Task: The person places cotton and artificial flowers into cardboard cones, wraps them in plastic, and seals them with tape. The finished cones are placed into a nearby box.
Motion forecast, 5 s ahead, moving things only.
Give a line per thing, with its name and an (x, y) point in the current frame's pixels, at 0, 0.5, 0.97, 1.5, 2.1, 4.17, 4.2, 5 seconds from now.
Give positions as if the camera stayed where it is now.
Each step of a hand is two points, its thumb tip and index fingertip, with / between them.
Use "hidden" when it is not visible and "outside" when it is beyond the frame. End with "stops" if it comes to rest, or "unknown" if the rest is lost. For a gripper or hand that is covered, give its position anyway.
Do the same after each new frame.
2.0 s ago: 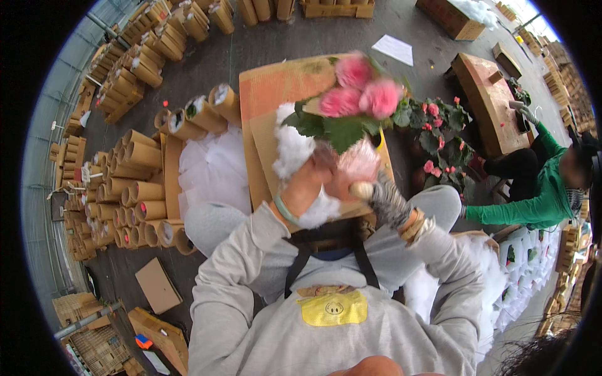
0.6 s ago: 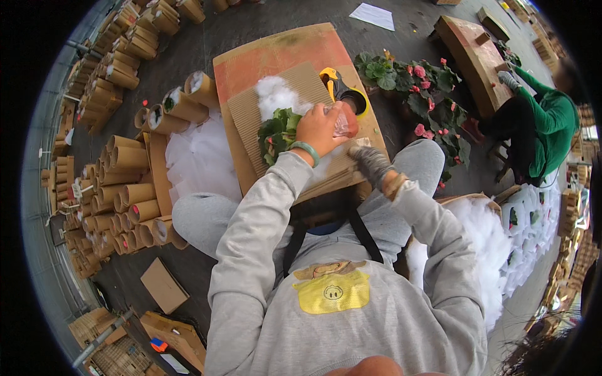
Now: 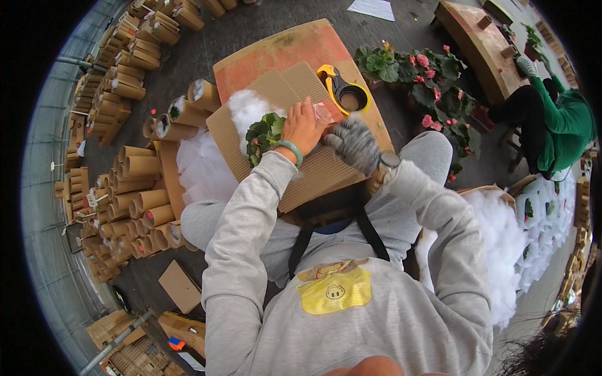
potted plant with large pink flowers: (287, 127) (283, 126) (283, 131) (287, 122) (290, 147) hidden hidden (335, 138)
white cotton wad: (250, 111) (247, 101) (232, 110) (226, 105) (232, 111) hidden hidden hidden
corrugated cardboard wrapping sheet: (268, 122) (265, 120) (257, 126) (255, 121) (270, 122) (267, 142) (268, 142) (282, 159)
yellow tape dispenser: (344, 91) (340, 92) (350, 75) (338, 158) (346, 99) (335, 87) stops
left hand: (327, 119)/(308, 95) (313, 129)/(305, 100) (316, 133)/(305, 102) (314, 124)/(304, 103) (320, 154)/(314, 128) (253, 131)/(249, 137) (249, 129)/(241, 136) (315, 170)/(304, 129)
right hand: (334, 147)/(327, 142) (331, 95)/(322, 91) (345, 77)/(345, 70) (345, 177)/(342, 162) (350, 133)/(348, 111) (305, 109)/(305, 106) (302, 104)/(302, 101) (360, 124)/(362, 107)

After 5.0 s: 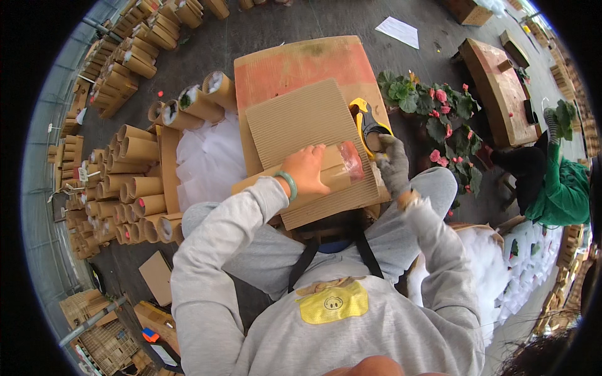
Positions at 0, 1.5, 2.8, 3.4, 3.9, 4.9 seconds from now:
potted plant with large pink flowers: (350, 161) hidden (203, 101) hidden hidden (239, 226)
white cotton wad: hidden hidden hidden (213, 194) (225, 199) hidden
corrugated cardboard wrapping sheet: (299, 177) (295, 176) (157, 142) (226, 187) (236, 197) (242, 227)
yellow tape dispenser: (370, 129) (366, 154) (370, 116) (376, 124) stops
cardboard tube with cotton inside: hidden hidden hidden (159, 231) (159, 231) (169, 194)
left hand: (325, 190)/(320, 146) (327, 181)/(327, 154) (186, 137)/(181, 95) (252, 180)/(252, 177) (263, 194)/(262, 185) (157, 202)/(158, 203)
right hand: (376, 152)/(381, 135) (400, 114)/(369, 137) (367, 133)/(368, 115) (327, 162)/(326, 144) (326, 162)/(325, 145) (330, 158)/(331, 142)

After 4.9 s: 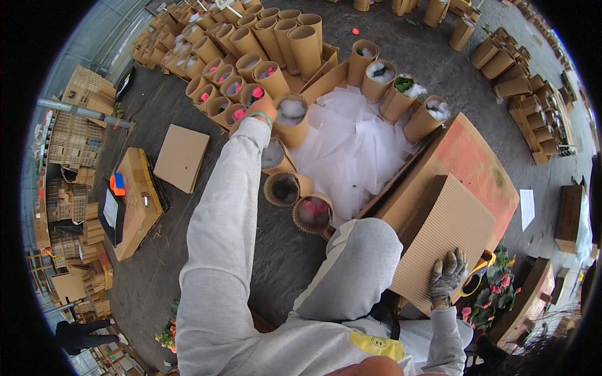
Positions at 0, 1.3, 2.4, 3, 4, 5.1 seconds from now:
white cotton wad: hidden hidden (458, 375) (442, 264) (437, 253) (438, 247)
left hand: (270, 109)/(268, 109) (445, 224)/(462, 209) (434, 320)/(459, 308) (423, 250)/(436, 232) (443, 242)/(457, 219) (423, 265)/(436, 241)
right hand: (440, 262)/(452, 254) (436, 290)/(458, 282) (473, 369)/(482, 351) (455, 245)/(466, 230) (487, 223)/(489, 214) (445, 299)/(455, 285)

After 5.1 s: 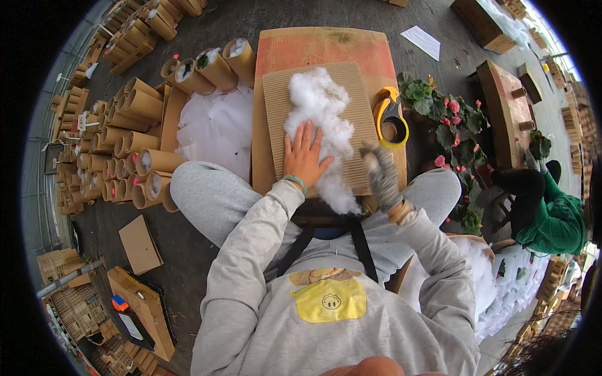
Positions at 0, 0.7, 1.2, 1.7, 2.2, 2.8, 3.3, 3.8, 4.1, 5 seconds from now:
white cotton wad: (325, 132) (320, 139) (327, 102) stops
potted plant with small pink buds: hidden hidden hidden (420, 208) (424, 209) (483, 129) (309, 144) (329, 138) (333, 133) (329, 128)
left hand: (330, 157)/(318, 129) (330, 102)/(325, 80) (312, 112)/(306, 91) (280, 109)/(282, 90) (281, 111)/(287, 92) (312, 103)/(310, 77) (322, 155)/(340, 140) (307, 206)/(315, 194) (377, 150)/(373, 108) (366, 148)/(366, 109)
right hand: (363, 163)/(365, 143) (331, 136)/(326, 138) (462, 172)/(459, 172) (391, 191)/(399, 208) (405, 199)/(415, 210) (469, 135)/(465, 128) (332, 204)/(348, 147) (371, 149)/(363, 118) (385, 151)/(395, 126) (369, 170)/(373, 165)

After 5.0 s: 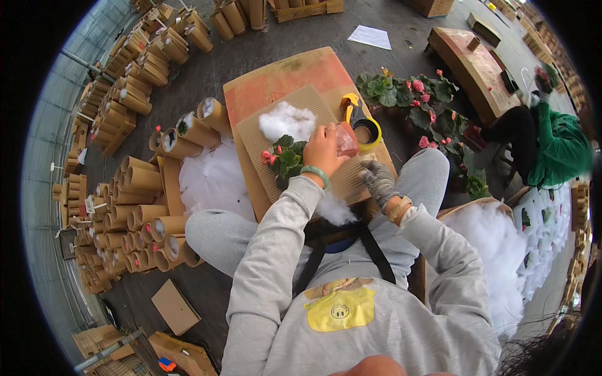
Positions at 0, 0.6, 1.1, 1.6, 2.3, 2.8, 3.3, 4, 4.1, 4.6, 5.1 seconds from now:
yellow tape dispenser: (360, 122) (360, 122) (360, 122) (360, 122) (360, 122) (360, 122) (357, 113) (332, 171) (331, 171) (337, 110) (342, 111)
white cotton wad: (292, 127) (292, 127) (292, 127) (279, 134) (285, 122) (284, 118) (264, 128) (258, 132) (258, 128) (258, 119) (263, 150)
potted plant with small pink buds: (306, 152) (303, 150) (291, 154) (270, 136) (286, 140) (292, 137) (291, 140) (293, 141) (292, 137) (293, 144) (282, 148)
corrugated cardboard wrapping sheet: (299, 146) (299, 145) (285, 153) (278, 145) (275, 148) (275, 146) (273, 150) (273, 150) (272, 149) (274, 149) (271, 159)
left hand: (346, 157)/(333, 123) (341, 158)/(327, 123) (330, 156)/(309, 129) (314, 140)/(307, 128) (309, 152)/(298, 131) (309, 144)/(305, 125) (314, 149)/(310, 130) (314, 143)/(313, 127) (311, 140)/(307, 125) (315, 151)/(308, 134) (303, 223)/(322, 211)
right hand: (359, 176)/(361, 170) (349, 172)/(348, 167) (337, 188)/(334, 169) (320, 145)/(314, 138) (327, 147)/(309, 127) (319, 137)/(313, 127) (354, 132)/(363, 119) (345, 185)/(338, 179) (341, 187)/(339, 179) (348, 141)/(339, 118) (333, 151)/(313, 134)

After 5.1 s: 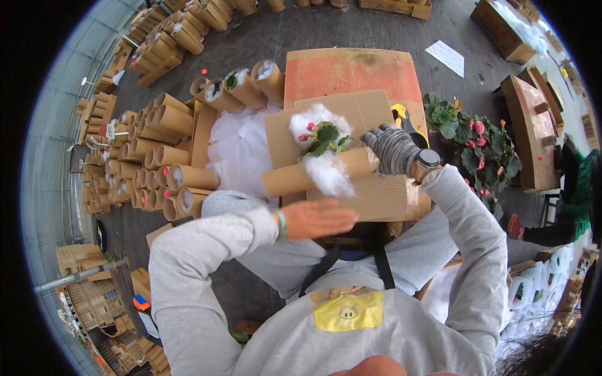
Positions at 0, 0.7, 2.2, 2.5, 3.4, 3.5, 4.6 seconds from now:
yellow tape dispenser: (404, 122) (404, 122) (404, 122) (404, 122) (404, 122) (404, 122) (400, 229)
white cotton wad: (322, 149) (325, 158) (328, 158) (343, 154) hidden hidden hidden
potted plant with small pink buds: (334, 144) (356, 187) (390, 174) hidden hidden hidden (380, 158)
corrugated cardboard wrapping sheet: (318, 149) (328, 176) (328, 185) (326, 178) (324, 188) (329, 190) (328, 170)
left hand: (330, 227)/(352, 222) (349, 208)/(354, 186) (340, 173)/(333, 177) (341, 162)/(347, 149) (357, 193)/(355, 160) (358, 201)/(358, 164) (350, 180)/(350, 144)
right hand: (382, 165)/(369, 140) (385, 209)/(378, 185) (368, 204)/(379, 181) (365, 178)/(377, 156) (370, 171)/(376, 165) (373, 184)/(378, 175) (404, 257)/(401, 237)

